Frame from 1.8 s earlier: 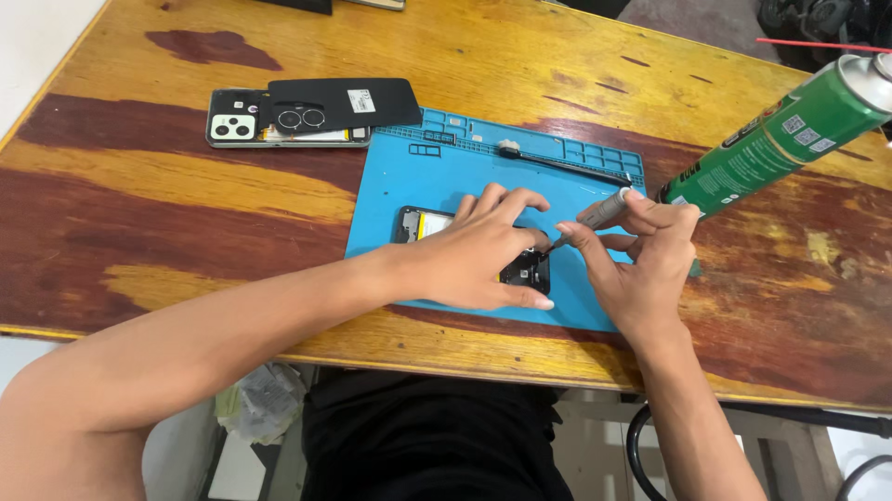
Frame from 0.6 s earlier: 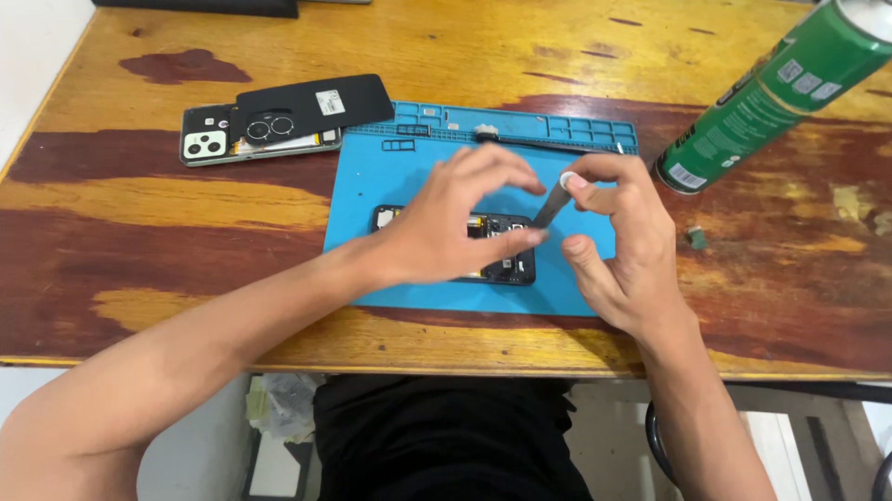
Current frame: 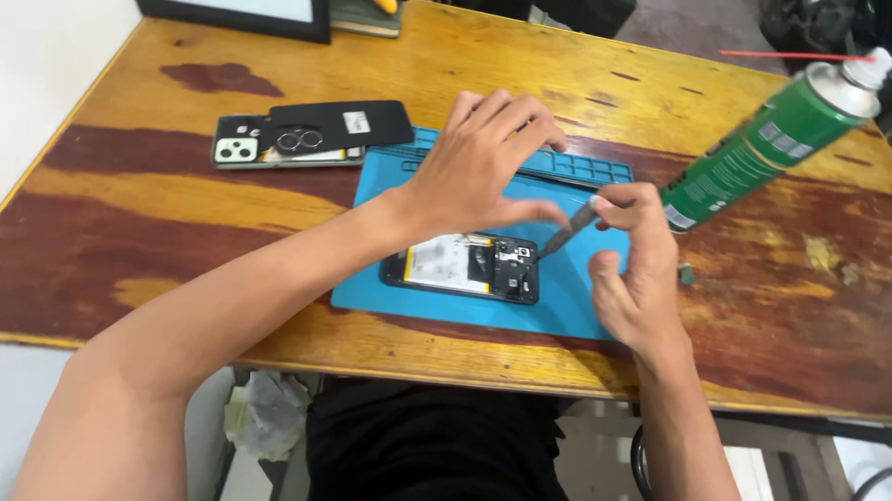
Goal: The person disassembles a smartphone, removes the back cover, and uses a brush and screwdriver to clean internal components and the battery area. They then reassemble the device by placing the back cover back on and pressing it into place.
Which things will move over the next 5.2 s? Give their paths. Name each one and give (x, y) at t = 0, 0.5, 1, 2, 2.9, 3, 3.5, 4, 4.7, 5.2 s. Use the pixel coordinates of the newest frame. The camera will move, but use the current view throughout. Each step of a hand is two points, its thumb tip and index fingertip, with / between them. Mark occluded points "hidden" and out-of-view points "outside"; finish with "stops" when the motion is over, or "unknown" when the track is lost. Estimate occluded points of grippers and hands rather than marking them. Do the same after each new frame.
silver precision screwdriver: (569, 231) (538, 223) (527, 228) (530, 223) (567, 222) (571, 221) (573, 186) (589, 207) (591, 193) (591, 193)
black phone back cover: (341, 127) (341, 127) (341, 127) (341, 127) (341, 127) (354, 112) (443, 103) (528, 183) (576, 154) (495, 213)
left hand: (567, 228)/(552, 145) (540, 210)/(525, 193) (539, 205)/(516, 197) (537, 201)/(512, 201) (369, 151)/(322, 95) (358, 149)/(319, 108) (428, 145)/(436, 53) (490, 191)/(560, 166) (521, 255)/(562, 101) (424, 263)/(494, 171)
right hand: (591, 248)/(596, 210) (564, 224)/(606, 206) (550, 233)/(598, 206) (549, 239)/(606, 208) (564, 229)/(610, 196) (565, 227)/(615, 188) (585, 197)/(572, 144) (581, 154)/(571, 150) (607, 136)/(633, 138) (528, 265)/(528, 173)

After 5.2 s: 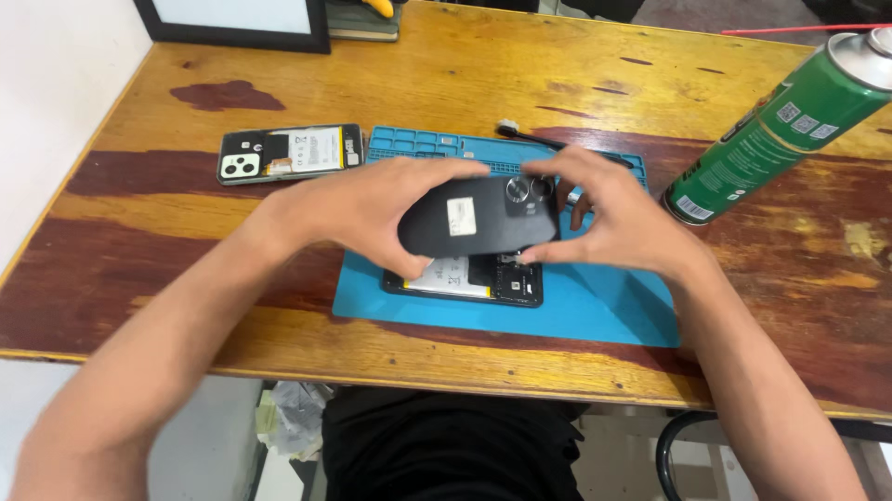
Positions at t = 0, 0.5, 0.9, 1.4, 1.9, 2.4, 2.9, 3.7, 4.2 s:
black phone back cover: (479, 216) (464, 256) (464, 263) (463, 263) (468, 258) (462, 255) (463, 256) (506, 229) (486, 209)
black smartphone body: (463, 278) (463, 278) (463, 278) (462, 268) (460, 278) (461, 259) (463, 258) (508, 228) (485, 208)
left hand: (421, 269)/(485, 173) (406, 290)/(454, 215) (408, 300)/(446, 225) (407, 302)/(446, 227) (418, 290)/(433, 236) (436, 254)/(435, 232) (440, 251)/(437, 230) (488, 249)/(535, 248) (490, 234)/(531, 227)
right hand: (528, 263)/(523, 171) (526, 313)/(512, 228) (525, 313)/(511, 232) (525, 312)/(515, 231) (521, 312)/(521, 228) (519, 303)/(504, 229) (521, 296)/(514, 232) (545, 172)/(542, 132) (542, 157)/(514, 182)

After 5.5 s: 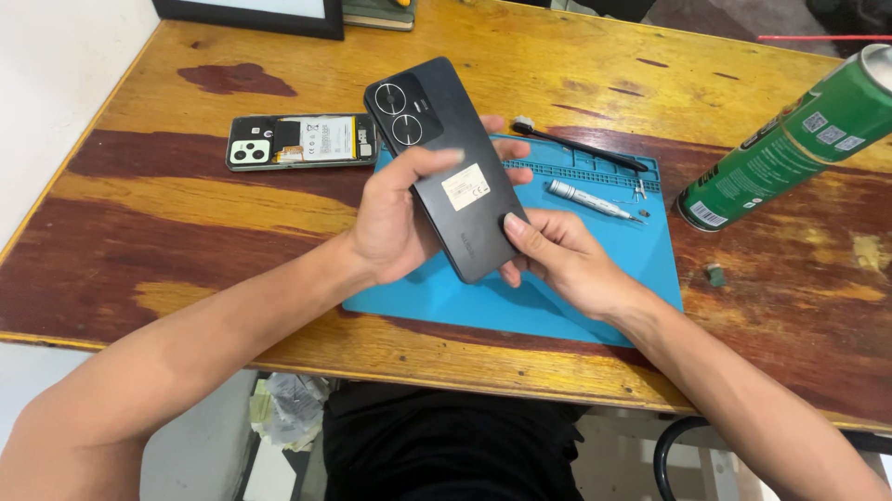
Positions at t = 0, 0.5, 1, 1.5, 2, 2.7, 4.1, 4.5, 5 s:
black smartphone body: (449, 168) (436, 165) (442, 169) (448, 177) (504, 160) (499, 178) (488, 190) (497, 195) (488, 195)
left hand: (451, 155)/(499, 124) (451, 145)/(467, 143) (485, 169)/(475, 144) (515, 225)/(481, 155) (471, 144)/(480, 132) (473, 153)/(477, 119) (464, 150)/(494, 140) (458, 150)/(485, 154) (462, 146)/(481, 136)
right hand: (517, 221)/(501, 257) (485, 280)/(510, 196) (493, 252)/(485, 214) (495, 237)/(490, 193) (526, 200)/(525, 179) (516, 204)/(532, 208) (498, 227)/(501, 220) (504, 230)/(502, 159) (507, 233)/(513, 154)

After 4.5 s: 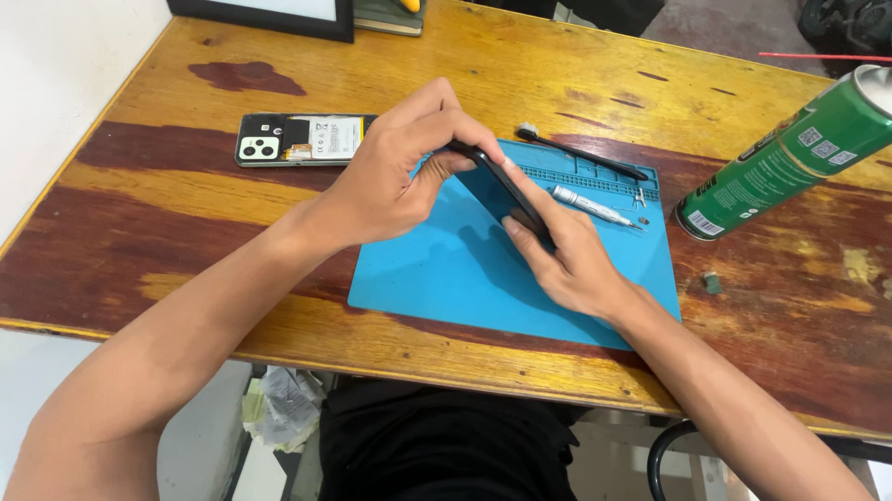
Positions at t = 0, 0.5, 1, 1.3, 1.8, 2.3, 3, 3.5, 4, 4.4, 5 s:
black phone back cover: hidden hidden hidden hidden hidden (477, 220) (492, 241) (502, 248) (495, 212) (482, 203) (488, 193)
black smartphone body: (502, 198) (494, 197) (503, 198) (490, 202) (488, 204) (477, 225) (492, 244) (502, 251) (495, 218) (482, 210) (488, 201)
left hand: (467, 151)/(494, 155) (471, 147)/(491, 138) (473, 166)/(506, 143) (464, 183)/(491, 155) (465, 202)/(472, 175) (444, 246)/(464, 193) (457, 255)/(485, 188) (475, 236)/(504, 177) (465, 210)/(471, 180) (450, 208)/(468, 176) (461, 190)/(483, 151)
right hand: (507, 232)/(507, 163) (511, 236)/(519, 157) (521, 236)/(515, 170) (513, 238)/(505, 165) (513, 234)/(500, 197) (506, 250)/(475, 219) (506, 257)/(505, 180) (501, 263)/(518, 217) (522, 241)/(520, 172) (523, 229)/(501, 189) (537, 211)/(509, 177)

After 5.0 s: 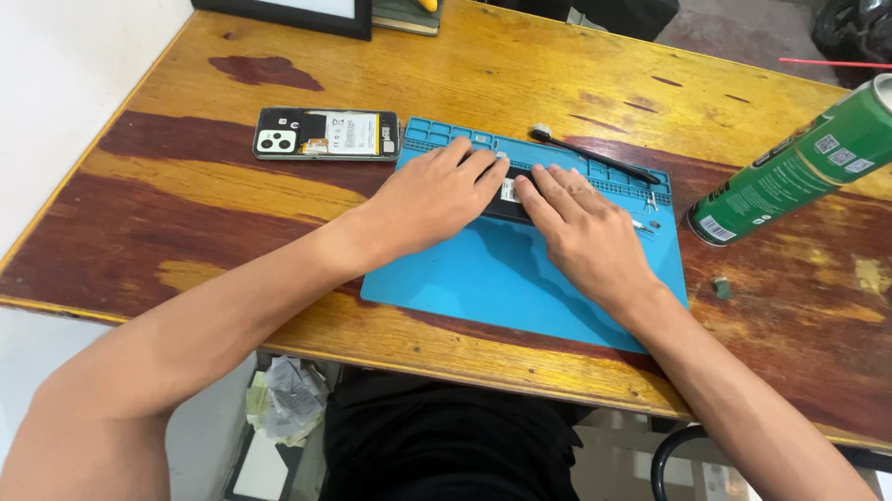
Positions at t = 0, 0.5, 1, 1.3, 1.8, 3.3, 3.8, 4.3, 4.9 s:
black phone back cover: (507, 193) (533, 178) (468, 122) (476, 126) (478, 133) (470, 138) stops
black smartphone body: (507, 202) (533, 186) (468, 129) (476, 132) (478, 140) (470, 143) stops
pale green phone chassis: (326, 135) (326, 135) (326, 135) (326, 135) (326, 135) (327, 143) (352, 81) (447, 218) (454, 211)
black cleaning brush: (595, 156) (595, 156) (591, 157) (591, 158) (542, 191) (559, 167) (563, 150) (561, 213) (567, 210)
left hand: (478, 191)/(501, 153) (493, 184)/(527, 171) (438, 126)/(470, 116) (441, 136)/(474, 125) (438, 160)/(476, 135) (341, 171)/(341, 123) (339, 47)/(407, 94) (464, 159)/(492, 208) (475, 180)/(501, 179)
right hand: (552, 213)/(525, 179) (573, 193)/(547, 155) (606, 171)/(617, 155) (611, 176)/(612, 166) (559, 198)/(568, 195) (581, 183)/(565, 162) (577, 172)/(575, 154) (556, 210)/(563, 204) (571, 218)/(578, 184)

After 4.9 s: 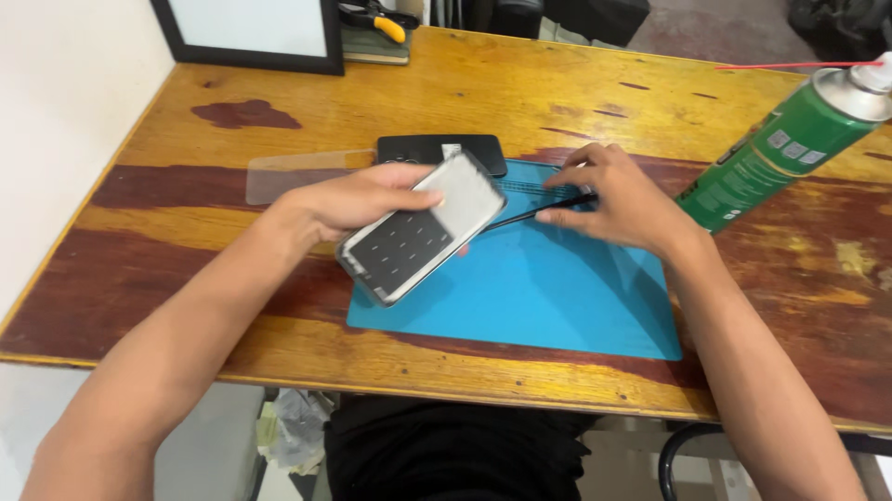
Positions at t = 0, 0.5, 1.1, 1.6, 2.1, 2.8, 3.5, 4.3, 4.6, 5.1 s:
pale green phone chassis: (422, 227) (395, 151) (430, 216) (460, 268) (473, 266) (470, 263) (477, 243) stops
black cleaning brush: (532, 214) (517, 219) (528, 211) (556, 187) (579, 224) (566, 201) (437, 277) (463, 270) (445, 295) (445, 290)
left hand: (442, 195)/(472, 190) (342, 105)/(417, 140) (460, 236)/(467, 184) (473, 309)/(485, 233) (455, 311)/(465, 219) (457, 303)/(458, 229) (407, 178)/(398, 168) (392, 243)/(377, 210) (395, 248)/(374, 209) (378, 261)/(368, 223)
right hand: (545, 221)/(550, 187) (505, 236)/(511, 204) (534, 224)/(538, 209) (581, 188)/(587, 208) (587, 225)/(613, 238) (580, 218)/(559, 203) (460, 299)/(444, 278) (487, 278)/(464, 264) (468, 301)/(453, 287) (466, 300)/(455, 287)

